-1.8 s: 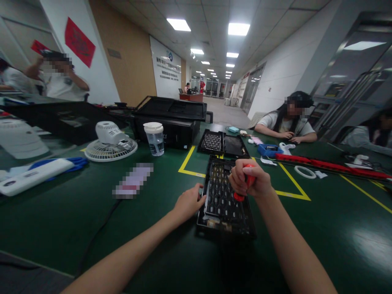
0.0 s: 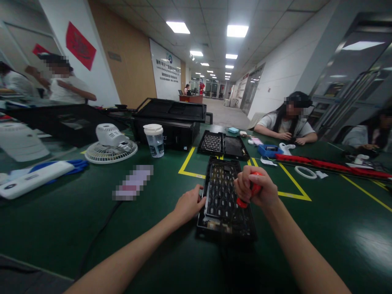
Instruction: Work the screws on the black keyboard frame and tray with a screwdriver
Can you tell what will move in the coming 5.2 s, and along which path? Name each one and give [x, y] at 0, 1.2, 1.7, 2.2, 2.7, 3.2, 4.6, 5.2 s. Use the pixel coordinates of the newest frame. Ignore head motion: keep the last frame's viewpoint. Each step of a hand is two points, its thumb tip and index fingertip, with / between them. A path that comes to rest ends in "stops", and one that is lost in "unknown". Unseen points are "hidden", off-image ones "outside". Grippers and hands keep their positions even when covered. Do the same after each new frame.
right hand: [249, 177]/[252, 187] [249, 176]/[238, 181] [247, 178]/[232, 178] [244, 174]/[233, 175] [242, 174]/[236, 177] [239, 174]/[238, 178] [238, 172]/[246, 179] [240, 174]/[235, 171]

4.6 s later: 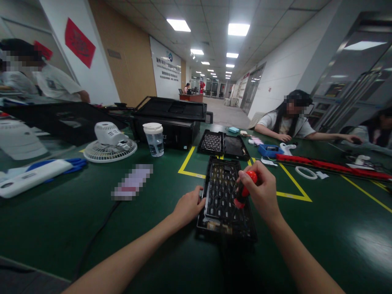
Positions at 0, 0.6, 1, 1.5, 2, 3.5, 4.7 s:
right hand: [240, 172]/[247, 180] [241, 175]/[236, 172] [253, 171]/[243, 182] [255, 173]/[243, 177] [257, 175]/[250, 181] [257, 179]/[252, 178] [256, 180]/[256, 183]

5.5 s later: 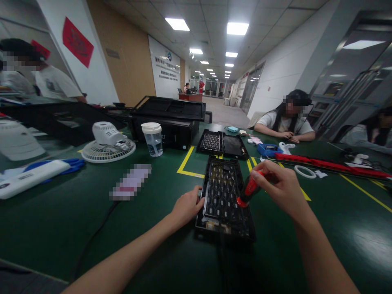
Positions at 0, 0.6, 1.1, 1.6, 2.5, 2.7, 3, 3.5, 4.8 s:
right hand: [251, 174]/[254, 178] [248, 174]/[257, 181] [246, 175]/[259, 182] [248, 173]/[238, 175] [262, 171]/[261, 186] [260, 172]/[259, 186] [260, 174]/[255, 183] [260, 173]/[254, 179] [259, 177]/[256, 181]

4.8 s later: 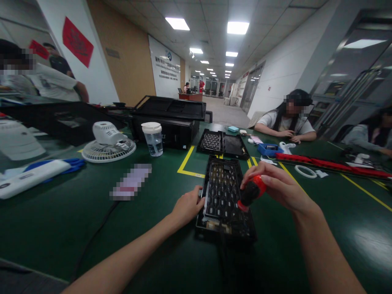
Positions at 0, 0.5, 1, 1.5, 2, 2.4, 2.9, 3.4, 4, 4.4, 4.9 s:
right hand: [260, 177]/[257, 181] [257, 176]/[259, 182] [255, 175]/[260, 183] [254, 174]/[260, 183] [253, 171]/[260, 181] [252, 171]/[262, 182] [251, 169]/[265, 181] [251, 170]/[255, 169] [262, 166]/[248, 176] [250, 168]/[250, 174] [258, 173]/[254, 177]

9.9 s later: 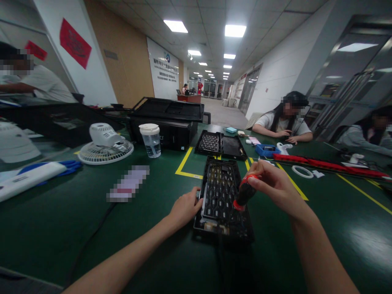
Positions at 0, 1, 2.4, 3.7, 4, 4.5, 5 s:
right hand: [250, 179]/[255, 183] [244, 178]/[258, 182] [238, 176]/[250, 180] [259, 173]/[253, 179] [259, 174]/[252, 179] [262, 179]/[254, 178] [260, 181]/[255, 180]

